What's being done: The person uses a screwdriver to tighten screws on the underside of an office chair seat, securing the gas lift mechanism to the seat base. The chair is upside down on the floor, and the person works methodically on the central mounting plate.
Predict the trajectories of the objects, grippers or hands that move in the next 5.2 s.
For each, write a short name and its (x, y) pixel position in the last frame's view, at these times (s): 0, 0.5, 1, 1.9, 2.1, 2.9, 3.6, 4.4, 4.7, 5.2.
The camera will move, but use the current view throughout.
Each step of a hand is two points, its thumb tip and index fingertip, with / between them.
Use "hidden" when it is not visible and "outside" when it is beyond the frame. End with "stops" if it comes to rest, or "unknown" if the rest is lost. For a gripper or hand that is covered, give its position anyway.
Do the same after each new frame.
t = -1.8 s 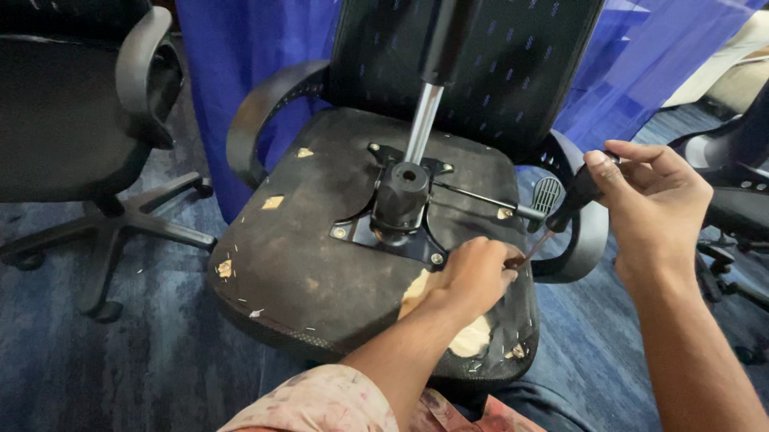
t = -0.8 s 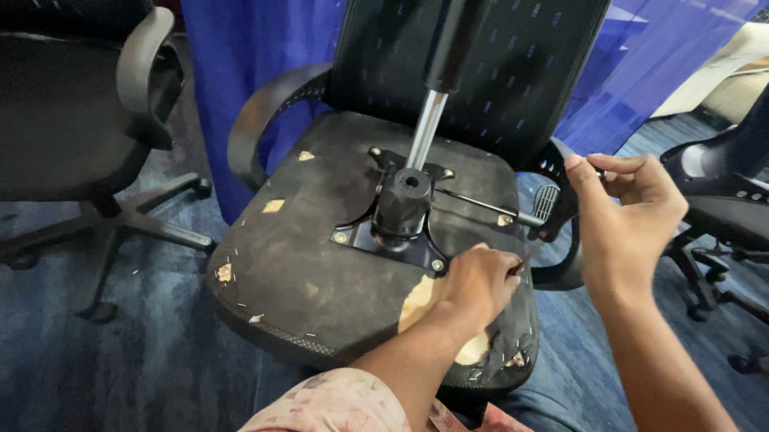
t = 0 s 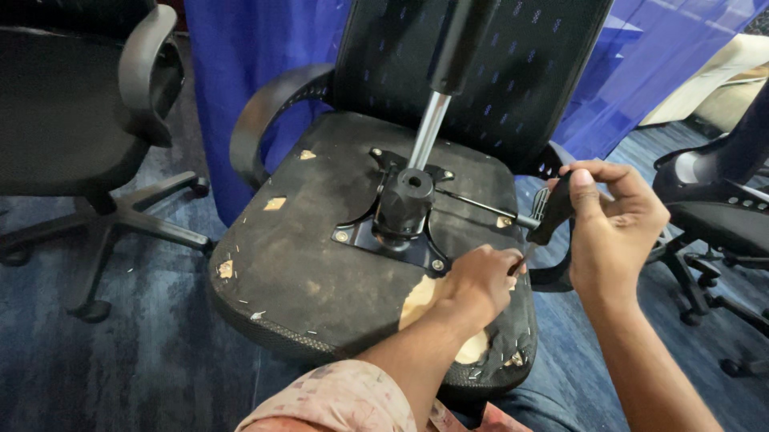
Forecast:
right hand: (579, 172)/(575, 171) (577, 171)/(579, 168) (565, 172)/(591, 183) (599, 168)/(605, 175) (574, 180)/(576, 178) (575, 163)/(575, 161) (580, 170)/(585, 165) (579, 170)/(582, 176) (584, 166)/(586, 164) (585, 165)/(590, 168)

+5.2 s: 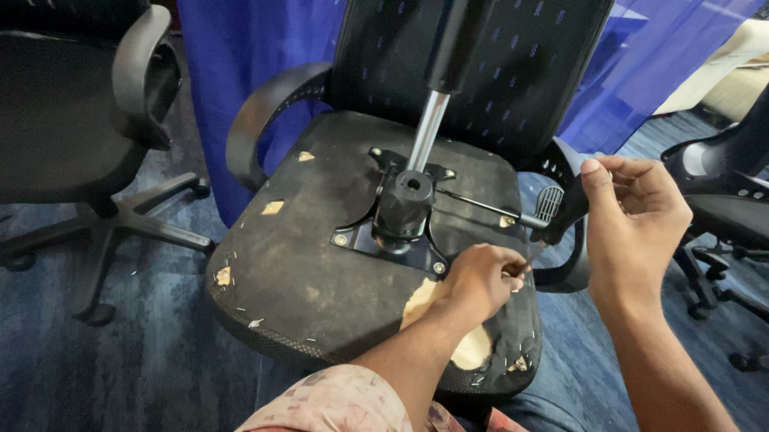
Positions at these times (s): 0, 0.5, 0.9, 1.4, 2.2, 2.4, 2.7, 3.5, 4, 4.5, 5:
right hand: (591, 163)/(596, 166) (601, 165)/(624, 189) (596, 160)/(598, 162) (586, 162)/(595, 167) (608, 160)/(609, 164) (594, 161)/(604, 167) (600, 163)/(605, 160) (603, 169)/(611, 163) (608, 167)/(616, 158) (594, 161)/(599, 161) (592, 164)/(598, 164)

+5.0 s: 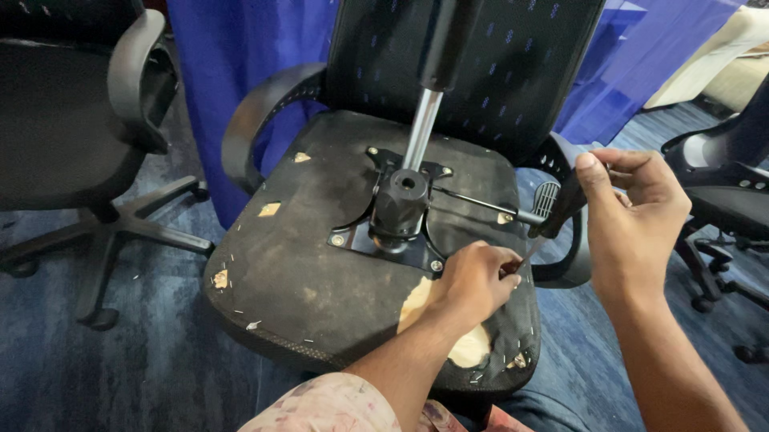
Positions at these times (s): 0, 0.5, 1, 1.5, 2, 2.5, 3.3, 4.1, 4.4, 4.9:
black-handled screwdriver: (558, 216) (564, 216) (565, 217) (561, 215) (560, 215) (570, 213) stops
left hand: (518, 280)/(517, 263) (517, 280)/(517, 262) (518, 279)/(518, 263) (515, 277)/(519, 262) (523, 274)/(526, 261) (525, 271)/(530, 259) (525, 271)/(526, 256) (526, 268)/(529, 256) stops
right hand: (586, 159)/(592, 159) (605, 166)/(606, 168) (601, 168)/(606, 166) (591, 161)/(600, 157) (585, 163)/(594, 155) (592, 160)/(610, 159) (608, 161)/(619, 156) (607, 159)/(611, 154) stops

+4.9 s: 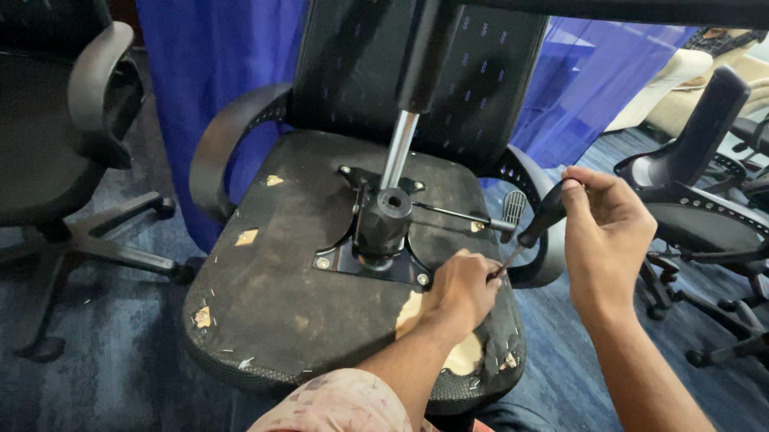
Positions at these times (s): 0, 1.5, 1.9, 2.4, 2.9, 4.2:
right hand: (568, 178)/(567, 172) (557, 178)/(575, 186) (555, 184)/(567, 173) (567, 178)/(572, 169) (571, 179)/(571, 167) (560, 186)/(579, 194)

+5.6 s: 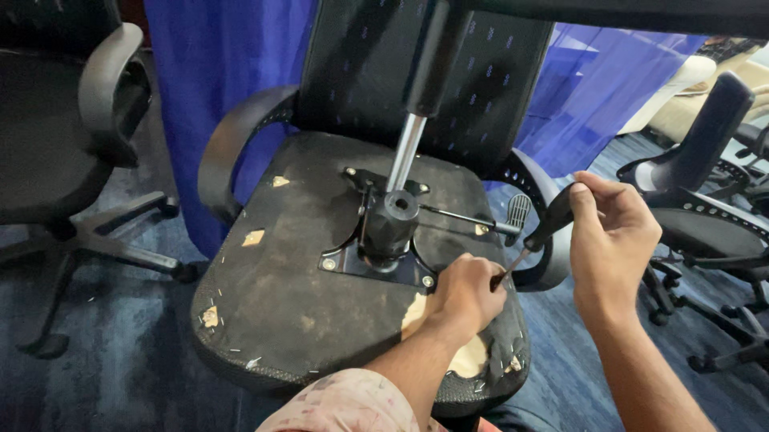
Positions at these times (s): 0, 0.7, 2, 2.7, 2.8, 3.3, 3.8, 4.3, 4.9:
right hand: (578, 183)/(579, 178) (580, 180)/(584, 176) (565, 181)/(587, 196) (574, 182)/(579, 174) (586, 194)/(597, 175) (572, 200)/(580, 190) (566, 185)/(577, 182) (568, 187)/(582, 180) (565, 190)/(586, 190)

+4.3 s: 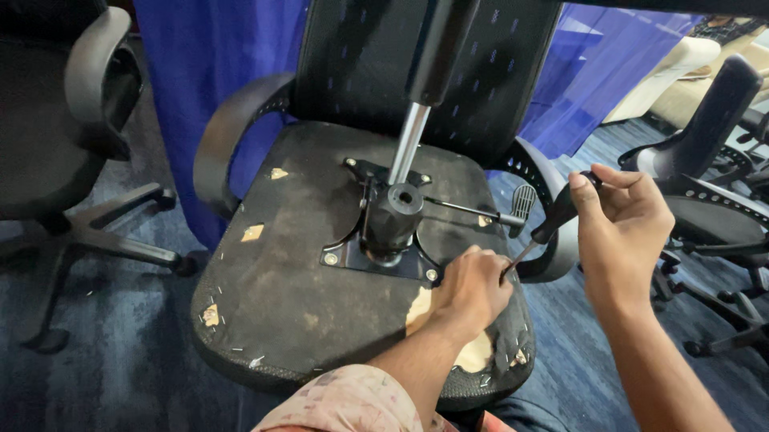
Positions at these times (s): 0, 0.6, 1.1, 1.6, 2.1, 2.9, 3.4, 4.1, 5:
black-handled screwdriver: (553, 222) (552, 224) (550, 223) (516, 215) (474, 220) (468, 217) stops
left hand: (507, 276)/(508, 269) (507, 279)/(506, 268) (502, 283)/(501, 274) (455, 300)/(445, 258) (430, 284)/(430, 258) (435, 284)/(424, 247) (434, 269)/(430, 272) (435, 273)/(431, 275) (436, 275)/(434, 270)
right hand: (577, 177)/(592, 169) (574, 180)/(596, 180) (560, 188)/(590, 182) (545, 176)/(571, 160) (494, 181)/(520, 166) (478, 180)/(508, 168) (462, 179)/(494, 168) (484, 169)/(489, 157) (489, 169)/(481, 156)

